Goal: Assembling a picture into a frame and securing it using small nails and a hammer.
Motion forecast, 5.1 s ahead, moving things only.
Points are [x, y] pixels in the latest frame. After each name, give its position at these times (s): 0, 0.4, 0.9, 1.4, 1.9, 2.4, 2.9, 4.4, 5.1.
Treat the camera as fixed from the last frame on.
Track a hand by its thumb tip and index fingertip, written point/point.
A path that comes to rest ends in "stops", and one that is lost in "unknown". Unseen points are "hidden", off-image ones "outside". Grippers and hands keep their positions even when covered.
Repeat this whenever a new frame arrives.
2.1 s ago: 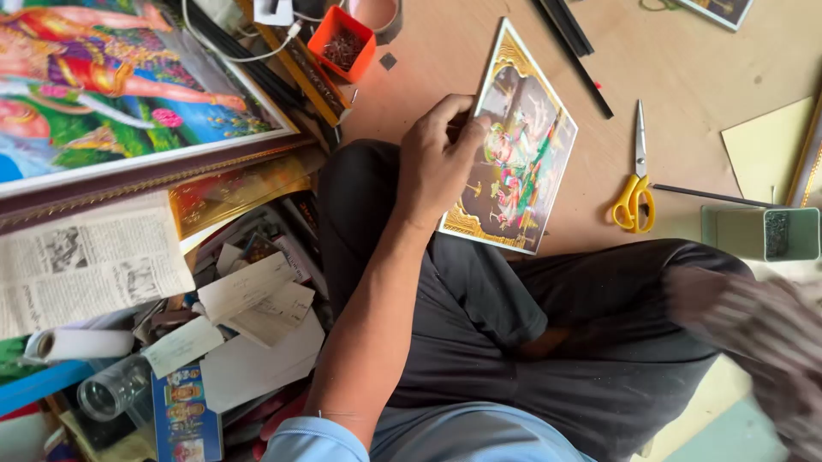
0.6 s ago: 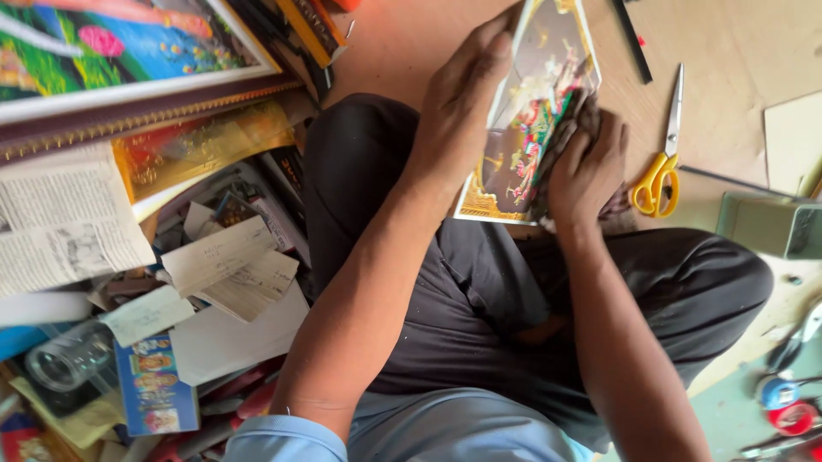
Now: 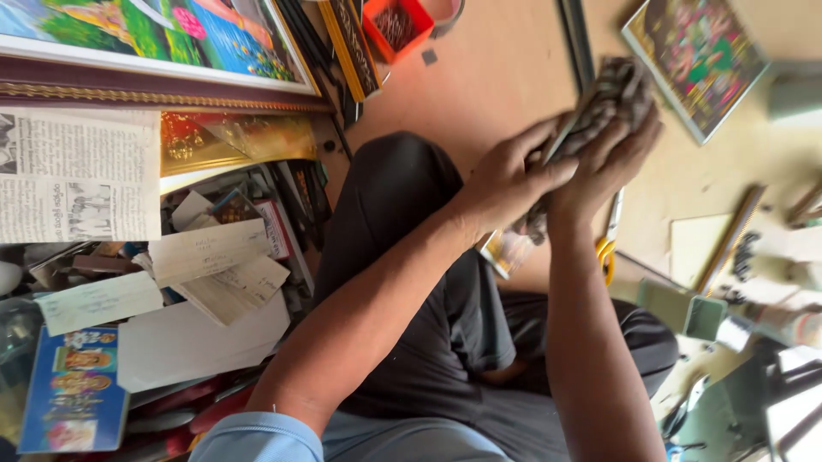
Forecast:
small deity picture panel: [533, 199] [619, 198] [599, 234] [587, 227] [617, 251] [599, 228] [596, 235] [592, 243] [551, 204]
checked cloth rag: [597, 122] [669, 197] [653, 282] [646, 290] [758, 273] [683, 263] [666, 263] [718, 305] [622, 279]
left hand: [568, 165]/[574, 116] [590, 221]/[626, 172] [619, 200]/[600, 195] [584, 156]/[545, 159] [617, 196]/[608, 168] [624, 205]/[608, 195] [627, 213]/[611, 194] [558, 139]/[553, 122] [602, 207]/[539, 184]
right hand: [629, 123]/[646, 100] [733, 173]/[707, 170] [658, 258]/[674, 258] [703, 301]/[696, 268] [719, 263]/[769, 236] [658, 273]/[691, 272] [648, 276]/[671, 276] [694, 302]/[699, 292] [600, 275]/[624, 255]

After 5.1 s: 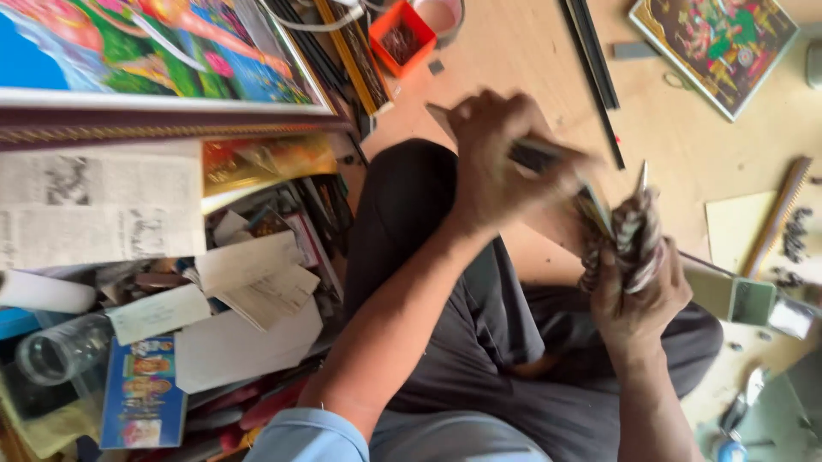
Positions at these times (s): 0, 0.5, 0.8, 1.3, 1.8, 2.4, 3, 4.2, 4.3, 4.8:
small deity picture panel: [546, 173] [526, 224] [542, 205] [530, 228] [542, 235] [555, 212] [587, 189] [579, 200] [558, 189] [605, 206]
checked cloth rag: [629, 244] [717, 318] [523, 234] [547, 207] [673, 299] [719, 428] stops
long black frame strip: [719, 269] [719, 269] [719, 269] [719, 269] [719, 269] outside outside [781, 296] [744, 277] [745, 253]
left hand: [595, 169]/[534, 156] [480, 93]/[485, 150] [519, 95]/[503, 156] [522, 96]/[504, 154] [486, 76]/[488, 127] [472, 75]/[483, 102] [492, 70]/[504, 90] [521, 83]/[572, 105] [521, 87]/[577, 97] [558, 87]/[583, 74]
right hand: [609, 244]/[633, 222] [763, 296]/[737, 281] [525, 256]/[537, 218] [540, 211]/[552, 204] [687, 296]/[698, 284] [690, 248]/[689, 232] [774, 213]/[764, 192] [632, 206]/[630, 200] [594, 179]/[596, 176] [564, 141]/[562, 134]

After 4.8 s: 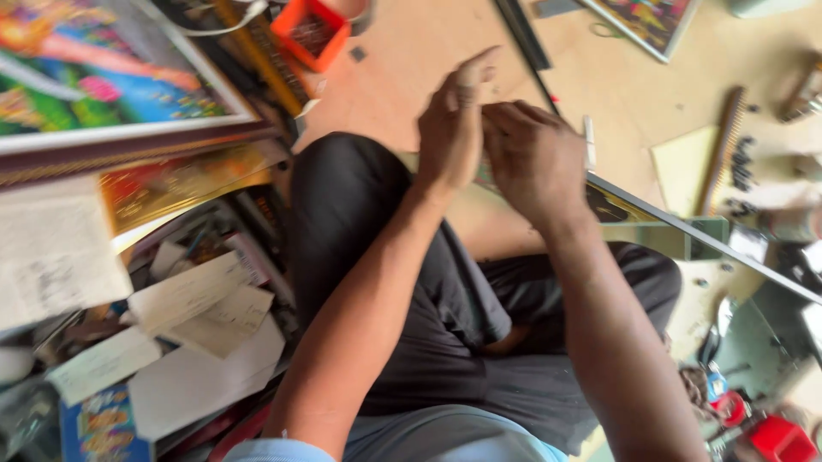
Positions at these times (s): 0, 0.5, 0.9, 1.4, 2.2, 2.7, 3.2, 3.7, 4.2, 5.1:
small deity picture panel: [539, 180] [548, 172] [554, 193] [498, 172] [418, 129] [397, 121] [411, 126] [406, 123] [393, 123] [385, 128]
long black frame strip: [655, 213] [674, 199] [650, 216] [548, 194] [541, 148] [583, 146] [597, 143] [587, 140] [524, 144] [499, 152]
yellow-handled scissors: [593, 180] [593, 180] [593, 180] [593, 180] [593, 180] [593, 180] [606, 192] [601, 197] [588, 188] [518, 176]
left hand: [465, 68]/[494, 49] [476, 71]/[470, 45] [526, 129]/[515, 82] [500, 150]/[498, 125] [567, 129]/[590, 116] [547, 141]/[556, 132] [556, 135]/[553, 128] [555, 133]/[553, 128] [540, 126]/[535, 122] [533, 112]/[516, 116]
right hand: [485, 122]/[483, 114] [634, 200]/[628, 177] [665, 214]/[658, 202] [609, 184]/[602, 176] [568, 147]/[561, 148] [588, 212]/[599, 205] [583, 209]/[599, 201] [574, 221]/[599, 214] [579, 211]/[572, 201] [504, 235]/[505, 199]

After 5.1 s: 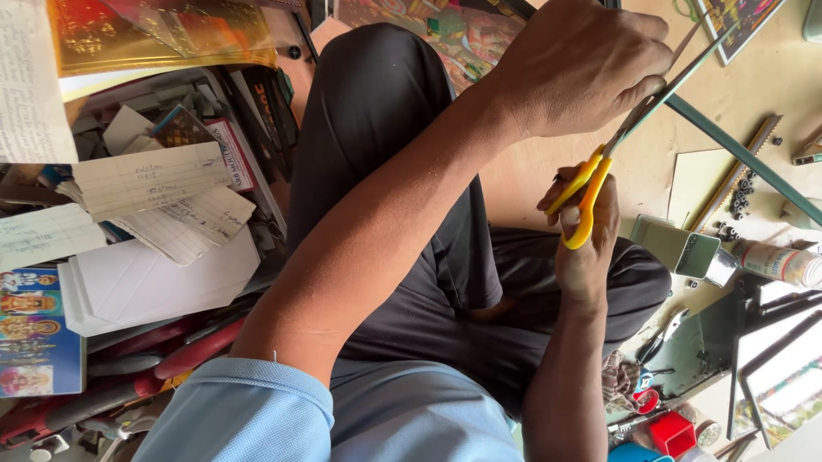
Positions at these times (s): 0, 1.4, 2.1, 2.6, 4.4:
small deity picture panel: [465, 38] [462, 23] [481, 18] [623, 116] [610, 120]
long black frame strip: [668, 100] outside [523, 4] [651, 94] [654, 103]
yellow-handled scissors: [610, 148] [605, 168] [604, 190] stops
left hand: [657, 75]/[631, 75] [630, 51]/[724, 22] [650, 97]/[698, 62] [655, 99]/[672, 74] [644, 102]/[647, 88]
right hand: [572, 210]/[568, 170] [603, 180]/[606, 172] [641, 119]/[642, 112] [721, 183]/[735, 167] unknown

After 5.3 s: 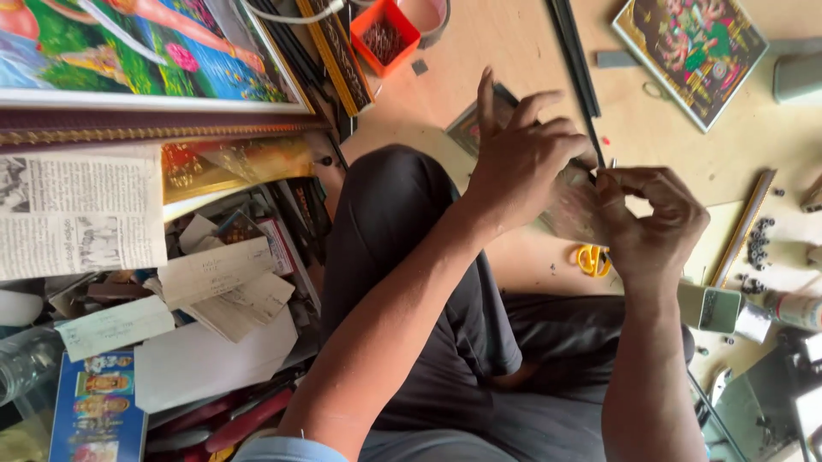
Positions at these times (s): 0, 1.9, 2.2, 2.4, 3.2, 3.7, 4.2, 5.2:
small deity picture panel: [572, 199] [581, 202] [574, 211] [577, 203] [569, 204] [565, 206] [544, 201] [597, 203]
long black frame strip: [584, 164] [607, 185] [606, 189] [602, 185] [589, 175] [580, 167] [577, 166] [586, 167]
left hand: [563, 161]/[584, 162] [595, 179]/[591, 170] [595, 185]/[595, 179] [596, 180]/[597, 177] [591, 177]/[597, 172] [593, 182]/[595, 177] [588, 179]/[587, 175] [590, 177]/[599, 173]

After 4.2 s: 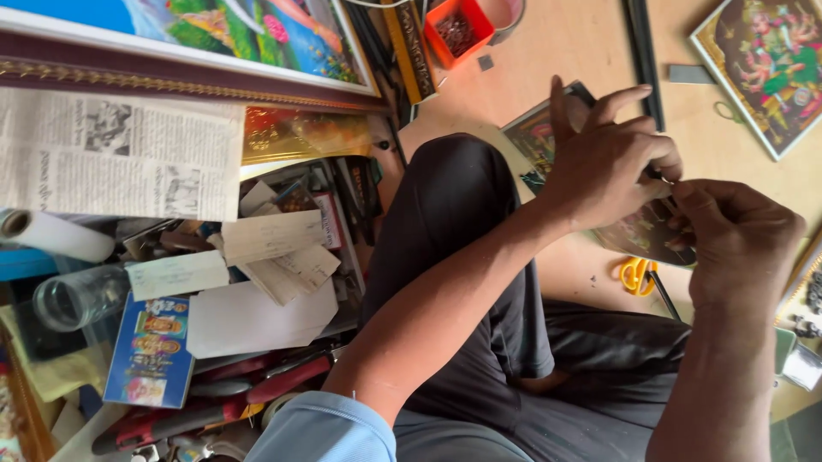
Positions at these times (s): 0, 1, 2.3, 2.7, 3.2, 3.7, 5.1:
small deity picture panel: [610, 205] [669, 214] [665, 216] [669, 216] [666, 220] [653, 218] [646, 209]
long black frame strip: [652, 173] [663, 175] [686, 199] [689, 195] [684, 208] [671, 202] [660, 183]
hammer: hidden hidden outside [813, 296] [775, 272] [726, 253] [537, 346]
left hand: [662, 187]/[662, 183] [664, 186]/[676, 182] [679, 192]/[679, 185] [685, 189]/[680, 185] [682, 191]/[679, 183] [672, 189]/[668, 178] [662, 195]/[663, 169]
right hand: [681, 189]/[681, 189] [685, 191]/[699, 208] outside/[765, 447] [763, 348]/[772, 334] [744, 325]/[770, 288] [748, 327]/[764, 296] [553, 380]/[569, 363]

